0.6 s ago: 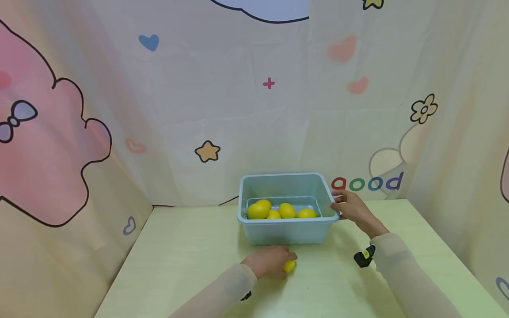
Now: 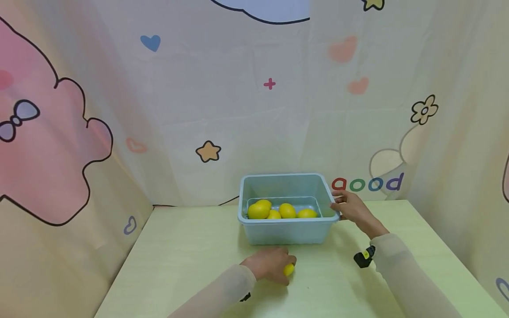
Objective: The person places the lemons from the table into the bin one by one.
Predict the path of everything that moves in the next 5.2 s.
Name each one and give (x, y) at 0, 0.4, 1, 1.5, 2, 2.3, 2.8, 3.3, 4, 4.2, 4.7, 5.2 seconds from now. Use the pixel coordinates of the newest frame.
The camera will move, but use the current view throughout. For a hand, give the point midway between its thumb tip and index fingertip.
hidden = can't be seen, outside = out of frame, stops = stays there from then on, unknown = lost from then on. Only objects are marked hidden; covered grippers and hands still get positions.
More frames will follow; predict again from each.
yellow lemon: (287, 269) (288, 269) (291, 265) (293, 250) (290, 227) (285, 212) (282, 200) (281, 189) (277, 181) stops
left hand: (289, 267) (290, 266) (292, 262) (297, 248) (294, 226) (290, 213) (288, 201) (288, 191) (284, 186) stops

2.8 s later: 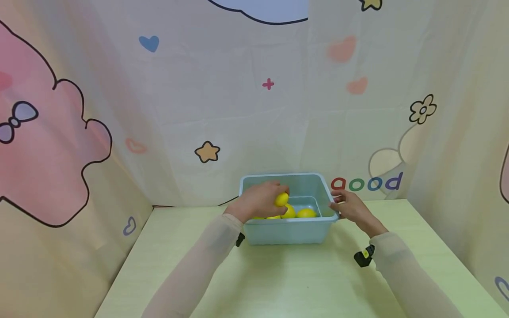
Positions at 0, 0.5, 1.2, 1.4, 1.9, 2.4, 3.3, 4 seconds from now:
yellow lemon: (281, 200) (280, 189) (276, 181) (277, 181) (278, 180) (277, 183) hidden hidden
left hand: (288, 201) (287, 191) (284, 186) stops

